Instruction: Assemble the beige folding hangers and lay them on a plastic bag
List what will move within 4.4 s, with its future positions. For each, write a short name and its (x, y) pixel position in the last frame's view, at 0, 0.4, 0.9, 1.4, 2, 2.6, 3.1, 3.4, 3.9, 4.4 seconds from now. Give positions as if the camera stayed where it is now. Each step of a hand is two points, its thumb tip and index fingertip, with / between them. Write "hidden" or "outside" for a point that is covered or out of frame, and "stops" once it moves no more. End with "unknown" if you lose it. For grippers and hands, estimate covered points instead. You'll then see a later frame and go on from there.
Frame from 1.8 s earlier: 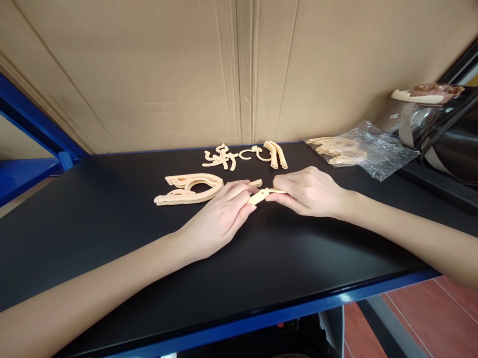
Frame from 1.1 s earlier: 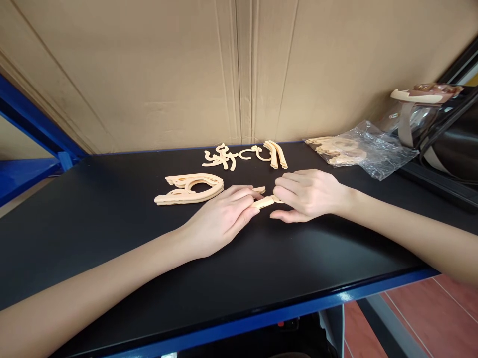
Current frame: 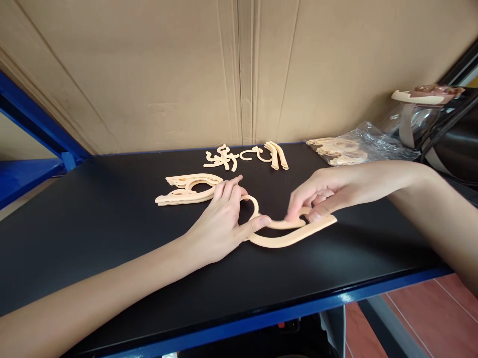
beige folding hanger: (275, 229) (274, 230) (278, 234) (250, 192) (195, 185) stops
beige hanger arm: (280, 154) (280, 154) (280, 154) (280, 154) (280, 154) (280, 154) (284, 149) (287, 139) (271, 177) (273, 181)
beige hanger arm: (282, 157) (282, 157) (282, 157) (282, 157) (282, 157) (282, 157) (285, 152) (287, 142) (271, 180) (273, 184)
left hand: (270, 216)/(252, 207) (257, 228)/(270, 208) (251, 231)/(273, 205) (236, 209)/(244, 169) (192, 192)/(193, 163) (195, 175)/(193, 154) (229, 151)/(212, 158) (227, 156)/(214, 162) (236, 156)/(222, 161) (234, 153)/(229, 151)
right hand: (310, 222)/(291, 227) (287, 180)/(285, 181) (277, 199)/(282, 199) (292, 154)/(293, 156) (287, 153)/(285, 156) (284, 154)/(287, 145) (288, 158)/(287, 150) (294, 153)/(290, 142) (284, 189)/(271, 178) (275, 177)/(273, 170)

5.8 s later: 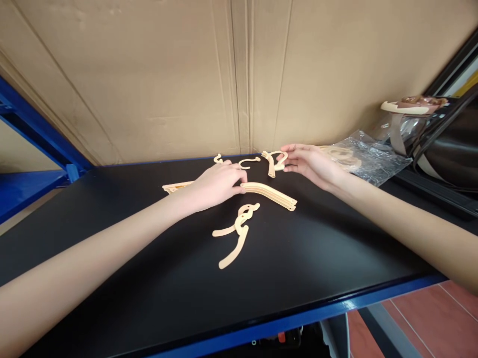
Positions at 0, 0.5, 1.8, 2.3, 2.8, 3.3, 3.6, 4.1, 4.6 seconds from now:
beige hanger arm: (270, 193) (223, 212) (246, 210) (251, 212) (253, 215) (203, 209) (201, 211) (248, 209) (249, 212)
beige hanger hook: (281, 158) (274, 161) (263, 185) (263, 188) (266, 188) (265, 190) (266, 188) (271, 177) (270, 180)
left hand: (247, 187)/(244, 189) (234, 174)/(249, 181) (245, 214)/(248, 222) (247, 218)/(253, 217) (249, 221)/(257, 215) (234, 221)/(269, 210) (235, 220)/(261, 211) (246, 215)/(254, 202) (247, 217)/(255, 202)
right hand: (286, 154)/(281, 151) (277, 167)/(272, 146) (265, 184)/(255, 179) (263, 188)/(255, 186) (261, 187)/(263, 186) (259, 189)/(263, 191) (260, 187)/(264, 188) (266, 184)/(274, 182) (265, 187)/(272, 184)

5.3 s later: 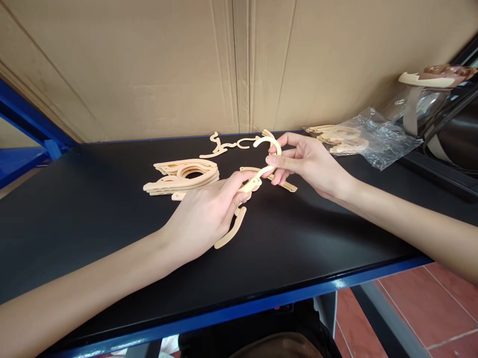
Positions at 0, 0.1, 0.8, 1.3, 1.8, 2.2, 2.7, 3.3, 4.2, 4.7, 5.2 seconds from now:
beige hanger arm: (248, 186) (248, 186) (245, 190) (250, 193) (239, 186) (204, 197) (207, 202) (208, 216) (209, 209) (149, 213) (266, 206)
beige hanger arm: (282, 183) (282, 183) (282, 183) (282, 183) (282, 183) (263, 163) (259, 177) (260, 189) (255, 192) (266, 168) (272, 162)
beige hanger hook: (273, 152) (272, 153) (269, 155) (269, 153) (248, 148) (220, 138) (229, 147) (240, 155) (240, 155) (242, 156) (270, 174)
left hand: (243, 191)/(254, 180) (243, 191)/(255, 179) (243, 195)/(251, 170) (257, 199)/(266, 189) (252, 191)/(255, 180) (232, 162)/(240, 168) (234, 161)/(245, 164) (245, 183)/(258, 185) (242, 187)/(255, 186) (239, 193)/(225, 204) (249, 203)/(249, 200)
right hand: (265, 161)/(271, 156) (266, 160)/(265, 152) (264, 164)/(257, 152) (266, 161)/(262, 142) (265, 158)/(260, 148) (269, 163)/(267, 173) (258, 188)/(261, 187) (261, 196)/(255, 195) (260, 200)/(256, 200) (255, 187)/(262, 153) (278, 182)/(280, 179)

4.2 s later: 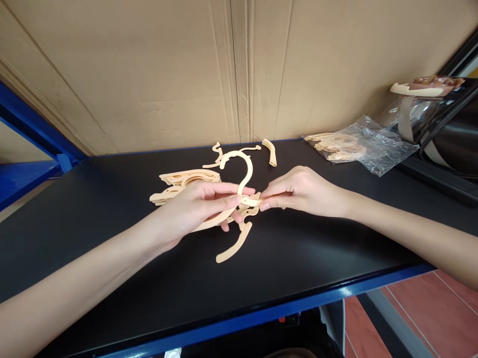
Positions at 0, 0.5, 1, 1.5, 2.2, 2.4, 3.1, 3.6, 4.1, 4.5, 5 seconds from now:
beige hanger arm: (215, 220) (160, 224) (269, 215) (310, 214) (278, 202) (274, 206) (278, 212) (274, 210) (273, 212) (271, 206) (256, 196)
beige hanger arm: (258, 202) (267, 180) (273, 173) (271, 185) (288, 155) (279, 159) (273, 168) (273, 167) (271, 176) (274, 160) (334, 213)
beige hanger hook: (243, 168) (245, 169) (272, 184) (289, 183) (282, 165) (272, 170) (271, 180) (270, 178) (266, 183) (271, 170) (298, 156)
beige hanger extension clip: (239, 241) (239, 241) (239, 241) (252, 220) (246, 207) (245, 212) (254, 218) (249, 214) (250, 204) (252, 194) (254, 179)
left hand: (246, 198)/(257, 197) (243, 204)/(229, 214) (252, 213)/(252, 209) (242, 226)/(245, 223) (249, 212)/(240, 219) (260, 217)/(243, 221) (258, 221)/(251, 220) (255, 221)/(244, 218) (245, 222)/(243, 221) (238, 216)/(239, 221) (223, 185)/(243, 188)
right hand: (262, 210)/(259, 210) (257, 198)/(263, 165) (279, 191)/(281, 189) (288, 196)/(291, 189) (271, 213)/(270, 213) (269, 220)/(267, 218) (262, 230)/(267, 225) (258, 225)/(267, 219) (258, 231)/(266, 223) (270, 225)/(287, 207) (268, 212)/(289, 202)

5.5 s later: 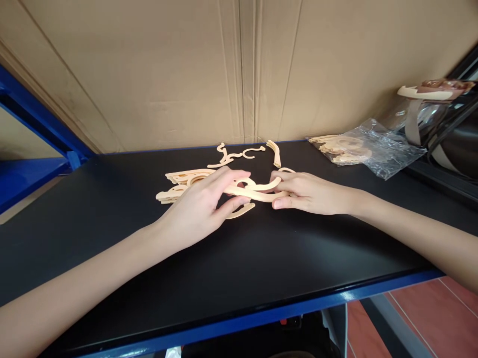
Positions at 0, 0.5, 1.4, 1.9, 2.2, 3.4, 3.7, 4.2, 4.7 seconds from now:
beige hanger arm: (258, 195) (264, 211) (263, 227) (243, 249) (242, 233) (239, 184) (241, 184) stops
beige hanger arm: (330, 211) (318, 208) (338, 222) (293, 274) (296, 268) (259, 202) (257, 205) (256, 205) (257, 209)
beige hanger hook: (287, 170) (293, 183) (305, 206) (277, 243) (262, 230) hidden hidden hidden hidden
beige hanger extension clip: (258, 184) (247, 201) (249, 205) (253, 207) hidden hidden hidden hidden hidden
beige hanger extension clip: (242, 210) (242, 210) (288, 146) (302, 197) (286, 189) (279, 186) (281, 185) (280, 185) (283, 191)
left hand: (247, 198)/(250, 179) (247, 211)/(253, 204) (233, 211)/(258, 216) (254, 216)/(262, 205) (274, 253)/(274, 201) (260, 212)/(257, 217) (263, 213)/(254, 218) (262, 211)/(256, 215) (264, 218)/(265, 218)

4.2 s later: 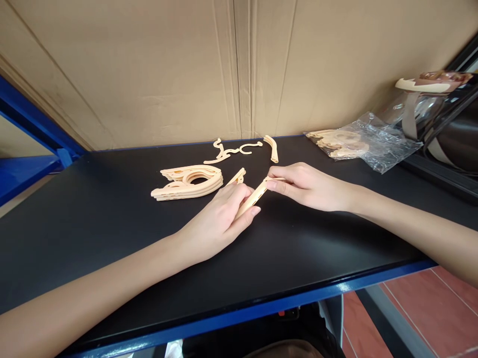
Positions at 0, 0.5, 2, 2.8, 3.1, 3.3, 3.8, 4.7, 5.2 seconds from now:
beige hanger arm: (252, 200) (253, 205) (251, 203) (250, 202) (251, 205) (252, 208) (260, 212) (270, 201) (276, 202)
beige hanger extension clip: (276, 179) (279, 185) (282, 180) (281, 183) (274, 187) (274, 192) (323, 167) (296, 172) (263, 198)
left hand: (258, 206)/(252, 210) (260, 212)/(261, 213) (255, 212)/(251, 217) (256, 210)/(246, 218) (256, 213)/(247, 220) (257, 217)/(244, 225) (261, 220)/(255, 191) (262, 220)/(256, 189) (264, 220)/(248, 187)
right hand: (266, 189)/(285, 193) (269, 194)/(287, 196) (268, 202)/(289, 195) (267, 197)/(290, 197) (267, 199)/(291, 201) (269, 204)/(290, 204) (281, 199)/(274, 200) (287, 179)/(287, 186) (306, 192)/(273, 184)

